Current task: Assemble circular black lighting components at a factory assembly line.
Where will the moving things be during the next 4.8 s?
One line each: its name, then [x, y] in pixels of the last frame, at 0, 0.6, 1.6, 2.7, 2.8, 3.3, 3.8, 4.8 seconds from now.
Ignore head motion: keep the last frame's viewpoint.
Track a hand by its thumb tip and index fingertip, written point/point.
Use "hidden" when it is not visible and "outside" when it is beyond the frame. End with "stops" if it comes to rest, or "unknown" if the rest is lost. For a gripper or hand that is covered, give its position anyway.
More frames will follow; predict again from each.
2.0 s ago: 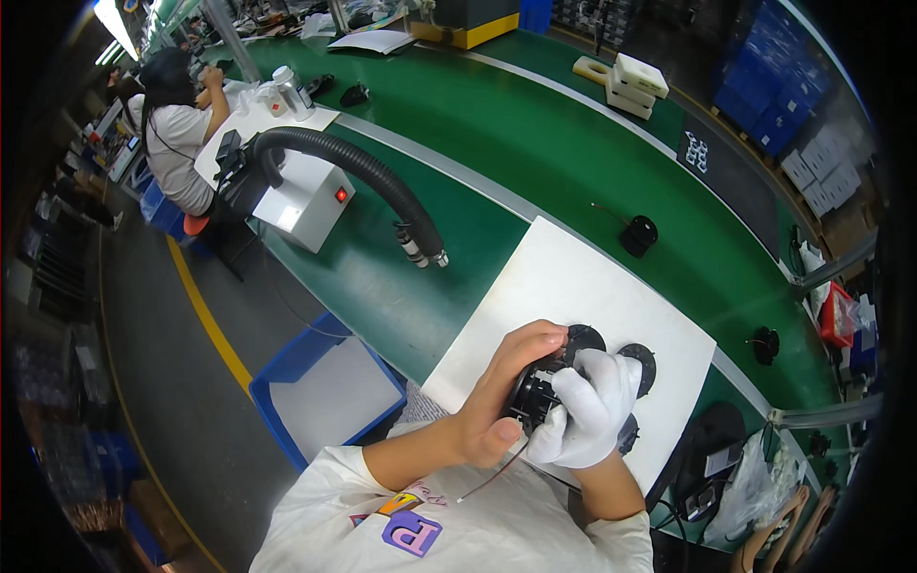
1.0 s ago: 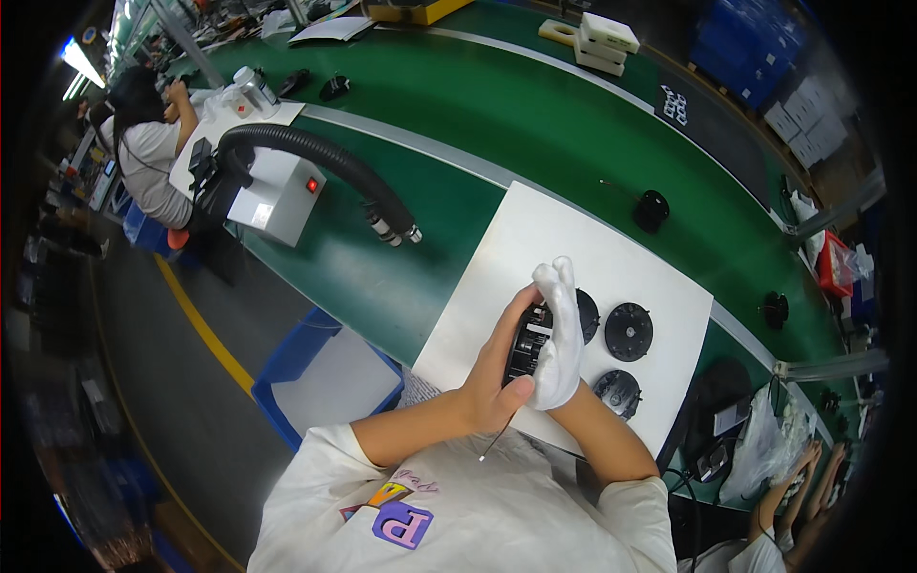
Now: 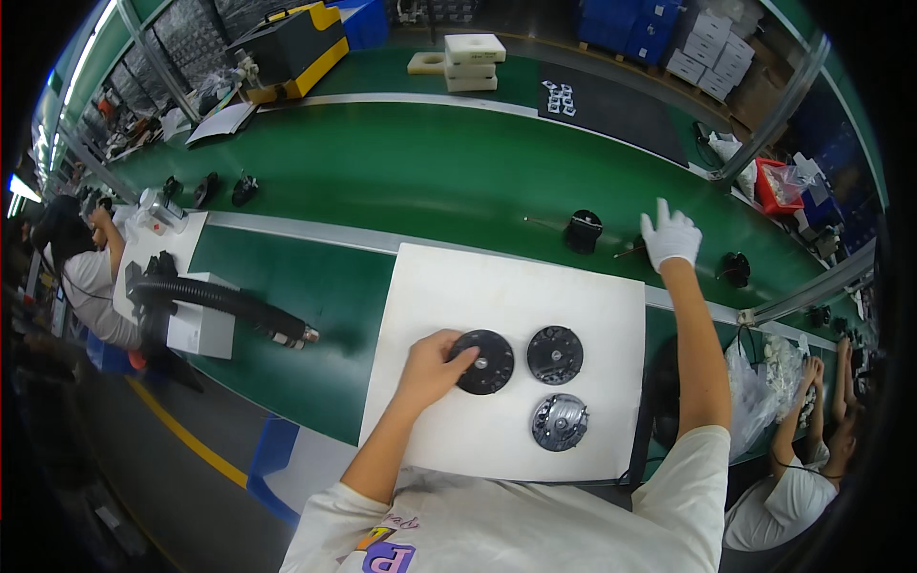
black round assembly with wire: [643, 248] [724, 272] stops
black round disc: [483, 361] [356, 353] [292, 398] [381, 437] [378, 438] [374, 437] [408, 413] [491, 431]
black housing with wire: [583, 229] [555, 240] [354, 340] [434, 426] [434, 426] [426, 430] [427, 410] [509, 433]
left hand: [471, 362]/[460, 324] [334, 333]/[349, 306] [272, 395]/[282, 363] [369, 416]/[419, 354] [382, 431]/[419, 357] [386, 439]/[429, 358] [411, 424]/[442, 368] [493, 450]/[448, 361]
right hand: [645, 217]/[661, 200] [558, 210]/[544, 211] [364, 308]/[341, 317] [448, 419]/[437, 392] [444, 418]/[435, 392] [445, 426]/[436, 397] [425, 435]/[414, 398] [470, 423]/[476, 367]

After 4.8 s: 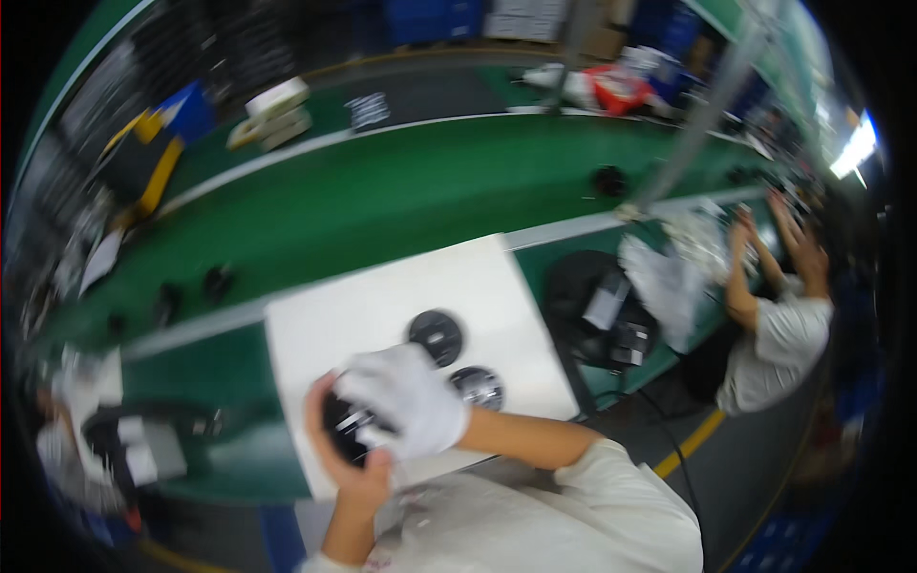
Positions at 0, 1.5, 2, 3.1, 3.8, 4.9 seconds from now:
black round disc: [345, 425] [444, 192] [485, 233] stops
black housing with wire: [368, 423] [444, 192] [485, 233] stops
glossy black round disc: [477, 390] [475, 391] [339, 430] [251, 410] [273, 503] [273, 441]
black housing with wire: [218, 281] [218, 281] [218, 281] [329, 246] [303, 370] [440, 397]
left hand: [388, 446]/[317, 384] [470, 397]/[439, 357] [365, 442]/[349, 412] [240, 410]/[238, 382] [262, 513]/[243, 477] [243, 450]/[242, 407]
right hand: [367, 431]/[337, 378] [426, 196]/[437, 168] [356, 240]/[357, 224] [285, 255]/[284, 245] [255, 375]/[239, 391] [374, 352]/[338, 367]

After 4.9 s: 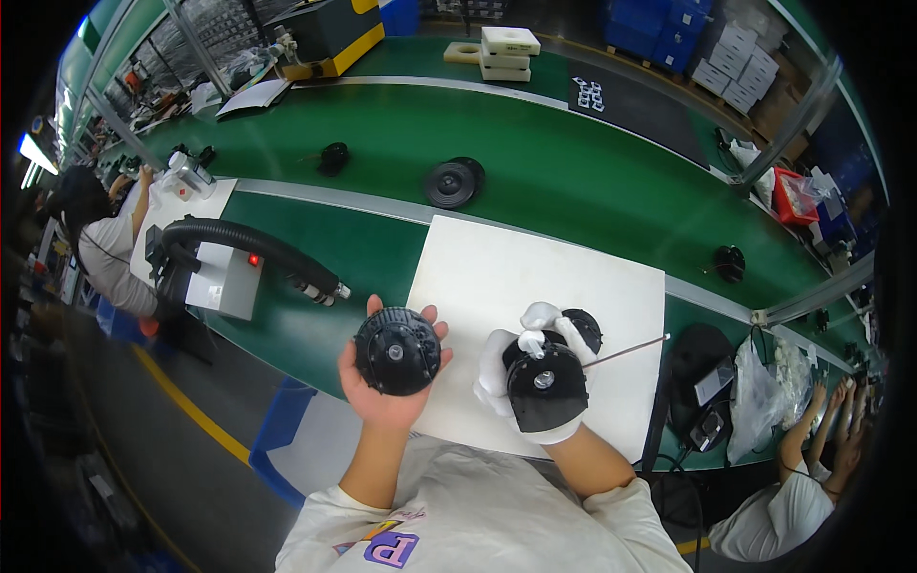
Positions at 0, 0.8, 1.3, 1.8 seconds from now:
glossy black round disc: [397, 351] [429, 377] [434, 388] [445, 402]
black housing with wire: [546, 385] [440, 398] [418, 403] [425, 410]
left hand: [345, 342]/[371, 301] [386, 387]/[429, 314] [417, 424]/[443, 329] [435, 441]/[463, 343]
right hand: [563, 320]/[530, 318] [479, 390]/[479, 358] [461, 410]/[467, 371] [469, 419]/[479, 382]

